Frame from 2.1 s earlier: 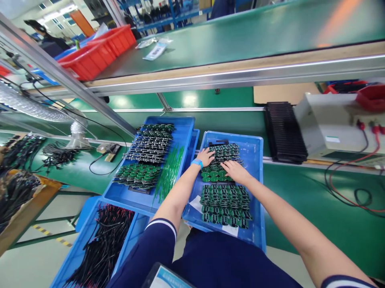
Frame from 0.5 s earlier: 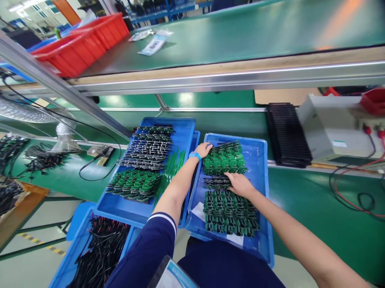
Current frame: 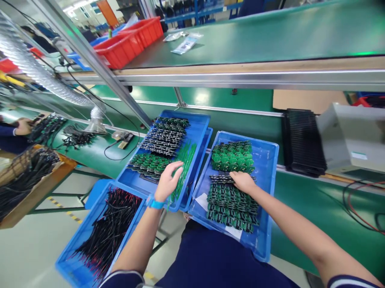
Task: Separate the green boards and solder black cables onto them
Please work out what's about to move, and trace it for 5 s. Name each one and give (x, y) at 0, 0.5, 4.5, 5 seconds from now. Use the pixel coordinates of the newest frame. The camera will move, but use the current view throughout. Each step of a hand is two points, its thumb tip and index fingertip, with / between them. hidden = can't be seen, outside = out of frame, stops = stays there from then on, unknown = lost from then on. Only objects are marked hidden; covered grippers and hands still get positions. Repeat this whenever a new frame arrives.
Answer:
stack of green board panels: (224, 181) (212, 186) hidden hidden
left hand: (183, 170)/(185, 164) (204, 202)/(202, 187) unknown
right hand: (231, 182)/(231, 176) (219, 203)/(223, 185) unknown

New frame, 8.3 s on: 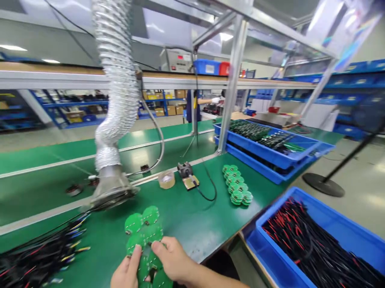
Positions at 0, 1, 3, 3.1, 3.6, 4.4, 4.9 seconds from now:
strip of round green boards: (136, 244) (136, 225) (137, 208) stops
strip of round green boards: (155, 240) (136, 238) (112, 231) stops
strip of round green boards: hidden hidden (147, 256) (140, 251) (136, 227) stops
strip of round green boards: hidden hidden hidden outside (137, 265) (138, 239) (138, 239)
strip of round green boards: hidden hidden hidden hidden hidden (156, 225) (144, 261)
strip of round green boards: hidden hidden hidden hidden hidden (124, 237) (97, 285)
left hand: (137, 245)/(140, 265) (137, 245)/(135, 234) unknown
right hand: (154, 240)/(147, 258) (185, 201)/(187, 195) (117, 269)/(139, 260) (123, 255)/(138, 248) (221, 187)/(238, 184) (165, 257)/(175, 213) (146, 242)/(149, 258)

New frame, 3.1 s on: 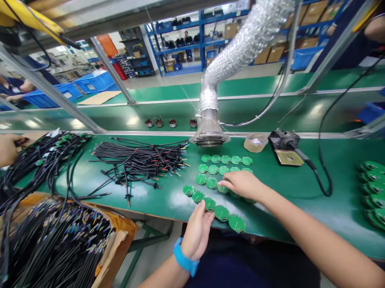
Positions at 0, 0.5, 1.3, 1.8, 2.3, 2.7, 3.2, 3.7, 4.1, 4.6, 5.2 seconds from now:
strip of round green boards: (224, 187) (223, 169) stops
strip of round green boards: (211, 206) (224, 195) (226, 178) stops
strip of round green boards: hidden hidden (266, 183) (250, 205) (229, 201) (246, 191) stops
strip of round green boards: hidden hidden (246, 182) (234, 205) (218, 216) (235, 220) (224, 203) (230, 203) stops
strip of round green boards: hidden hidden hidden hidden hidden hidden hidden outside outside outside (349, 238)
left hand: (203, 201)/(210, 200) (222, 209)/(232, 199) (240, 174)/(247, 176) (227, 179)/(235, 195) (207, 212)/(212, 211) (216, 227)/(222, 217) (212, 205)/(210, 187) (251, 202)/(257, 189) (360, 218)/(355, 214) outside (318, 193)/(305, 209)
right hand: (222, 184)/(230, 187) (354, 186)/outside (264, 213)/(285, 182) (247, 189)/(242, 201) (238, 199)/(237, 190) (264, 230)/(253, 223) (370, 197)/outside outside outside outside (321, 204)/(301, 210)

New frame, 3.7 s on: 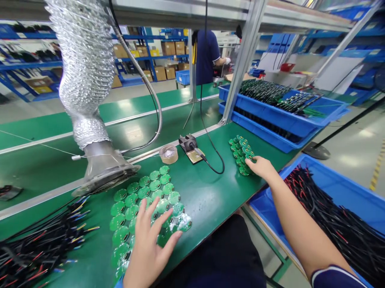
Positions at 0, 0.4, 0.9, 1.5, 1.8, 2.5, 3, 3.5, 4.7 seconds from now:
strip of round green boards: (242, 150) (250, 150) (225, 170) (203, 221) (182, 207) (198, 168) stops
strip of round green boards: (248, 150) (256, 151) (241, 164) (219, 220) (211, 197) (202, 176) stops
strip of round green boards: hidden hidden hidden hidden hidden hidden (237, 172) (215, 201) (205, 187)
strip of round green boards: hidden hidden hidden hidden hidden hidden (256, 172) (232, 203) (216, 192)
left hand: (173, 230)/(172, 212) (228, 192)/(228, 188) (232, 166)/(231, 166) (205, 189)/(207, 205) (204, 179)/(197, 181) (201, 180)/(196, 171) (230, 169)/(228, 168) (219, 181)/(218, 198) (212, 202)/(209, 188)
right hand: (248, 160)/(252, 159) (258, 155)/(261, 153) (249, 210)/(248, 191) (211, 195)/(207, 205) (211, 180)/(210, 192) (249, 152)/(254, 152) (249, 167)/(253, 157) (228, 186)/(225, 196) (254, 155)/(258, 153)

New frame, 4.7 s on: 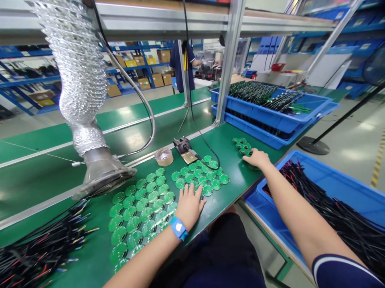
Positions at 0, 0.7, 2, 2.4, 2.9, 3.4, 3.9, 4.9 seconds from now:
stack of green board panels: (244, 150) (244, 150) (244, 150) (244, 150) (244, 150) (245, 149) (237, 157) (221, 189)
strip of round green boards: (208, 190) (190, 199) (190, 199) (190, 199) (190, 199) (190, 199) (190, 199) hidden
strip of round green boards: hidden (212, 185) (143, 268) (157, 268) (157, 256) stops
strip of round green boards: hidden (225, 180) (218, 205) (218, 203) (218, 203) (218, 203) (218, 203) hidden
left hand: (205, 200)/(202, 187) (210, 169)/(216, 173) (134, 273)/(127, 280) outside (140, 283)/(123, 259) (138, 267)/(126, 245) (199, 192)/(196, 181) (208, 192)/(207, 185)
right hand: (245, 154)/(249, 151) (228, 184)/(224, 177) (210, 219)/(205, 211) (187, 251)/(180, 252) (184, 246)/(175, 245) (245, 148)/(254, 146) (240, 153)/(237, 155) (223, 181)/(224, 175)

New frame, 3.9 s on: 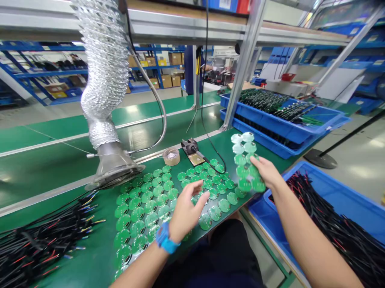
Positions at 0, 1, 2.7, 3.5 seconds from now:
stack of green board panels: (247, 162) (237, 189) hidden hidden
left hand: (208, 193)/(205, 182) (218, 193)/(215, 187) outside outside
right hand: (249, 158)/(246, 160) (231, 184)/(232, 179) (117, 238)/(118, 226) outside

